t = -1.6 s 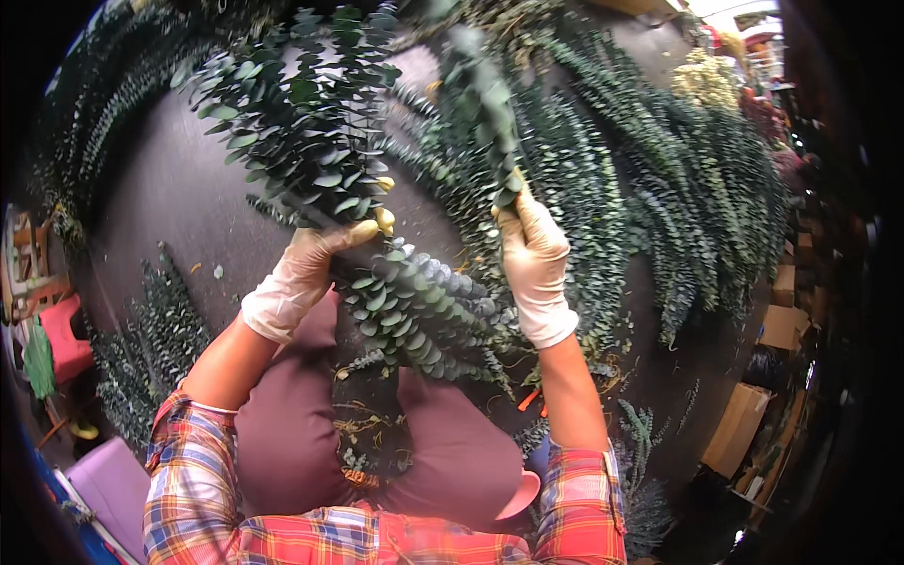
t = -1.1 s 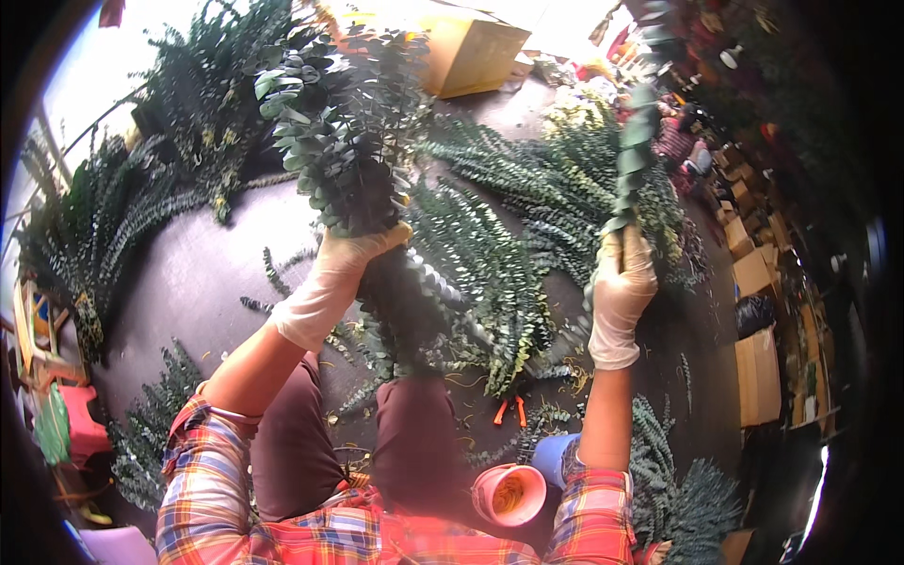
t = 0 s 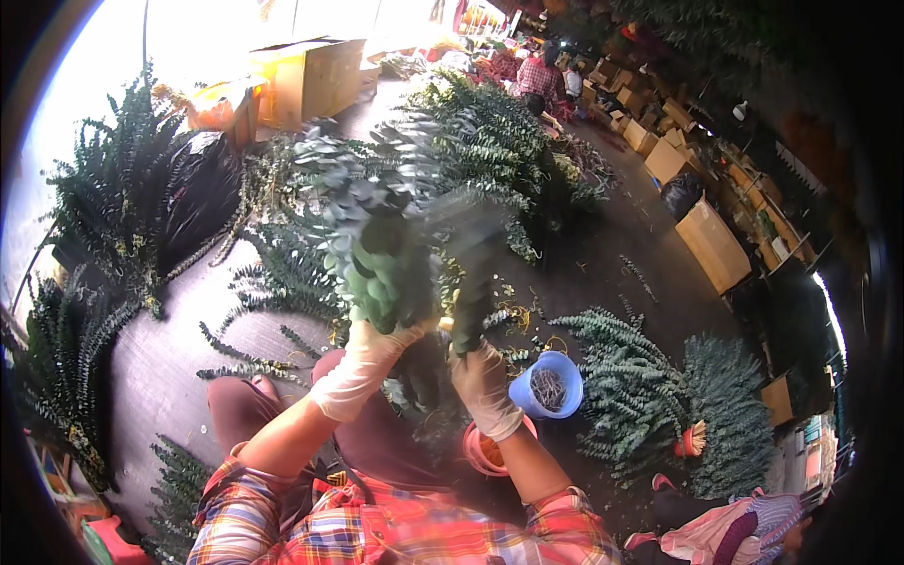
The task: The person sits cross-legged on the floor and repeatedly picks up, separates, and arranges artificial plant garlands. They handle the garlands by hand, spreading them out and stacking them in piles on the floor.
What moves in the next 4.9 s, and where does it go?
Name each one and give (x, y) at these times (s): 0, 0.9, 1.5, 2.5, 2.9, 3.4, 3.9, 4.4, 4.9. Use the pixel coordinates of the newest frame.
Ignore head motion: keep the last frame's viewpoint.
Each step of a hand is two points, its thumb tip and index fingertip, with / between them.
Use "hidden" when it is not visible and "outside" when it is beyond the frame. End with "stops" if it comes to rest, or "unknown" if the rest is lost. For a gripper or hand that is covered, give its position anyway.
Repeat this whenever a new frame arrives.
bunch of eucalyptus stems: (384, 282) (408, 288) (404, 286) (393, 268) (365, 232) (425, 226) (461, 208) (421, 238) (371, 208)
left hand: (429, 325)/(405, 280) (435, 336)/(418, 298) (424, 326)/(410, 297) (428, 315)/(409, 273) (393, 236)/(385, 210) (453, 208)/(445, 192) (447, 187)/(442, 145) (462, 253)/(458, 226) (419, 214)/(411, 196)
right hand: (452, 351)/(453, 317) (423, 376)/(424, 358) (529, 239)/(527, 184) (513, 142)/(533, 112) (503, 156)/(486, 113) (384, 316)/(379, 270) (428, 233)/(424, 216) (386, 149)/(384, 127) (382, 212)/(422, 186)

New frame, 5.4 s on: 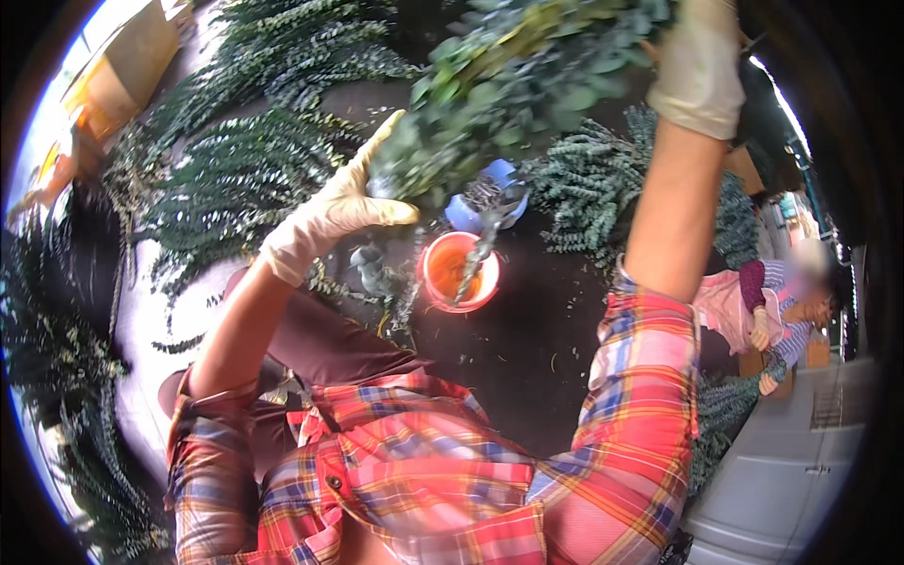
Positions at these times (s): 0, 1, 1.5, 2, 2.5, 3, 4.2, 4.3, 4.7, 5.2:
bunch of eucalyptus stems: (551, 71) (666, 147) (579, 283) (529, 306) (525, 317) stops
left hand: (418, 219)/(408, 124) (358, 259)/(363, 251) (300, 249)/(302, 227) (201, 246)/(193, 229) (259, 241)/(231, 218) (252, 252)/(221, 229) (180, 279)/(193, 246) (185, 277)/(196, 246) (209, 269)/(204, 243) (217, 265)/(205, 244)

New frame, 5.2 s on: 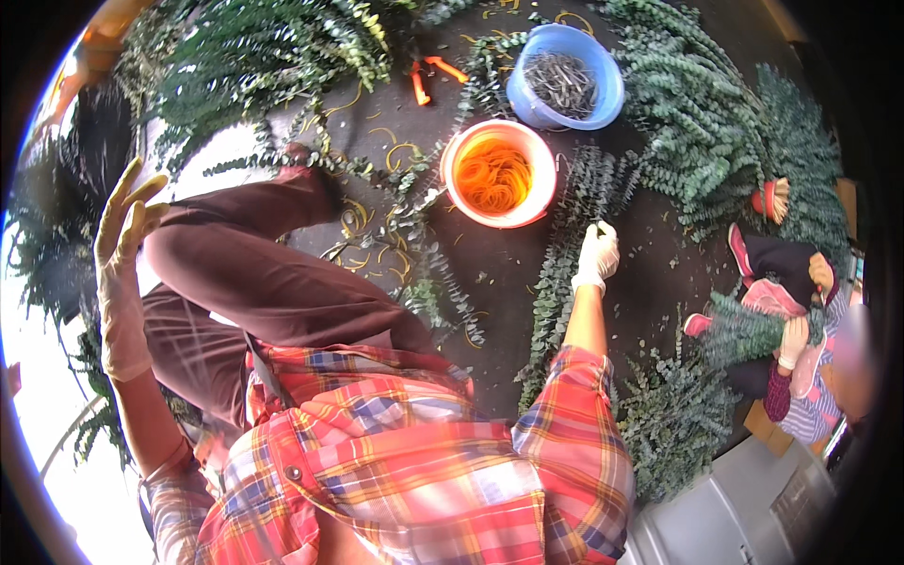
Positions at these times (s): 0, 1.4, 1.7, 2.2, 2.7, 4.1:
bunch of eucalyptus stems: hidden (423, 66) (217, 57) (149, 178) (200, 185) (203, 204)
left hand: (135, 200)/(138, 162) (108, 233)/(121, 201) (126, 203)/(156, 144) (144, 167)/(161, 150) (208, 176)/(217, 162) (192, 194)/(210, 182)
right hand: (589, 225)/(590, 228) (453, 26)/(439, 14) (222, 51)/(213, 33) (281, 117)/(280, 139) (246, 107)/(239, 87) (258, 174)/(250, 170)

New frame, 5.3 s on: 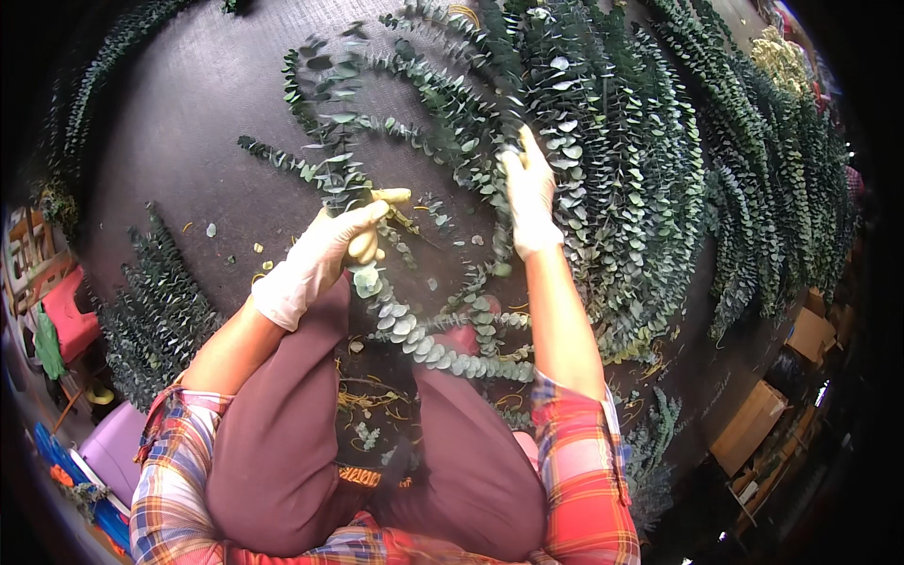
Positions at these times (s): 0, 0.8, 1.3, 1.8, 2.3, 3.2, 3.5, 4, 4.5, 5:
bunch of eucalyptus stems: (356, 226) (374, 213) (365, 226) (347, 224) (347, 229) (333, 238) (332, 240) (342, 236) (343, 239) (352, 238)
eucalyptus stem: (508, 134) (395, 241) hidden hidden hidden hidden hidden hidden hidden hidden
eucalyptus stem: hidden hidden (483, 177) (481, 178) (415, 217) (415, 176) (371, 175) stops
eucalyptus stem: hidden hidden hidden hidden (645, 220) (550, 255) (550, 255) (560, 241) (623, 200) (485, 185)
left hand: (384, 205)/(403, 198) (385, 205)/(405, 187) (385, 207)/(403, 202) (372, 211)/(388, 201) (364, 206)/(377, 198) (355, 223)/(371, 218) (356, 223)/(374, 218) (370, 226)/(389, 216) (373, 225)/(390, 209) (388, 232)/(405, 205)
right hand: (505, 159)/(522, 131) (479, 359)/(466, 363) (517, 238)/(520, 215) (504, 228)/(502, 208) (668, 229)/(681, 212) (449, 251)/(447, 229) (491, 242)/(467, 251) (550, 230)/(535, 225) (587, 213)/(593, 187) (507, 250)/(504, 242)

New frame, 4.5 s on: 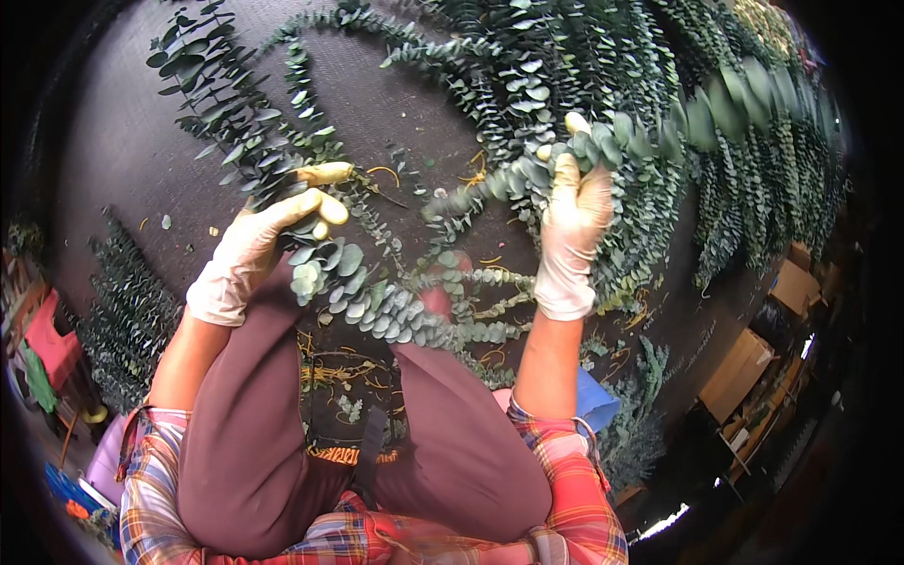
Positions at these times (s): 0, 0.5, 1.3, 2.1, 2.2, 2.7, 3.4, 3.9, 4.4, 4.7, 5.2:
bunch of eucalyptus stems: (290, 212) (297, 209) (290, 207) (292, 195) (293, 196) (285, 200) (288, 208) (278, 209) (301, 195) (294, 194) (282, 193)
eucalyptus stem: (600, 144) (440, 135) hidden hidden hidden hidden hidden hidden hidden hidden hidden
eucalyptus stem: hidden hidden (473, 79) (399, 182) (402, 184) (401, 153) hidden hidden hidden hidden hidden
eucalyptus stem: hidden hidden hidden hidden hidden hidden hidden (380, 144) (317, 183) hidden hidden
left hand: (318, 192)/(339, 171) (333, 198)/(354, 165) (316, 200)/(340, 173) (319, 189)/(340, 162) (316, 189)/(338, 164) (309, 193)/(329, 165) (299, 199)/(322, 182) (313, 204)/(329, 179) (324, 198)/(340, 161) (313, 191)/(335, 174) (296, 188)/(317, 160)
right hand: (559, 159)/(564, 131) (473, 203)/(469, 195) (450, 131)/(482, 93) (455, 198)/(456, 177) (437, 198)/(453, 161) (441, 199)/(437, 171) (381, 238)/(368, 198) (398, 194)/(396, 167) (377, 243)/(363, 218) (430, 166)/(434, 138) (465, 156)/(463, 126)

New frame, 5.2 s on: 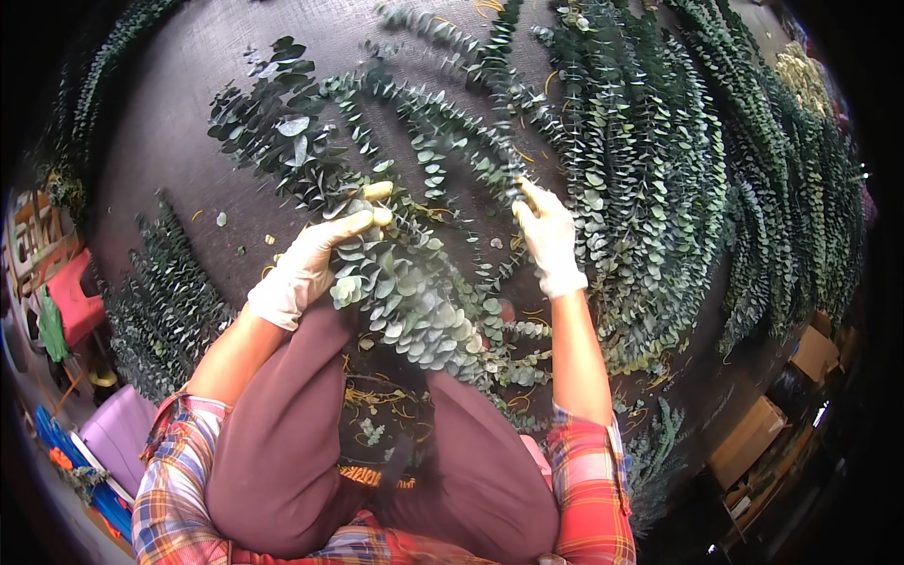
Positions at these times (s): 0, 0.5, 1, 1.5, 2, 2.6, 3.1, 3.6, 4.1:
bunch of eucalyptus stems: (353, 219) (355, 227) (349, 233) (354, 218) (342, 216) (342, 219) (345, 216) (333, 226) (323, 238)
eucalyptus stem: (506, 141) (385, 210) (371, 202) hidden hidden hidden hidden hidden hidden
eucalyptus stem: hidden (485, 143) (485, 143) (485, 143) (522, 129) (505, 131) (345, 191) hidden hidden
eucalyptus stem: hidden hidden hidden hidden hidden (466, 140) (466, 140) (466, 140) (410, 164)
left hand: (370, 218)/(388, 194) (366, 238)/(393, 198) (374, 249)/(397, 220) (368, 217)/(387, 207) (356, 213)/(376, 204) (359, 214)/(376, 205) (369, 231)/(385, 215) (340, 213)/(355, 205) (337, 216)/(346, 217)
right hand: (522, 209)/(524, 180) (499, 336)/(481, 316) (496, 323)/(485, 294) (497, 177)/(509, 140) (548, 189)/(550, 162) (509, 188)/(506, 161) (402, 249)/(395, 206) (434, 151)/(448, 115) (448, 148)/(447, 151)

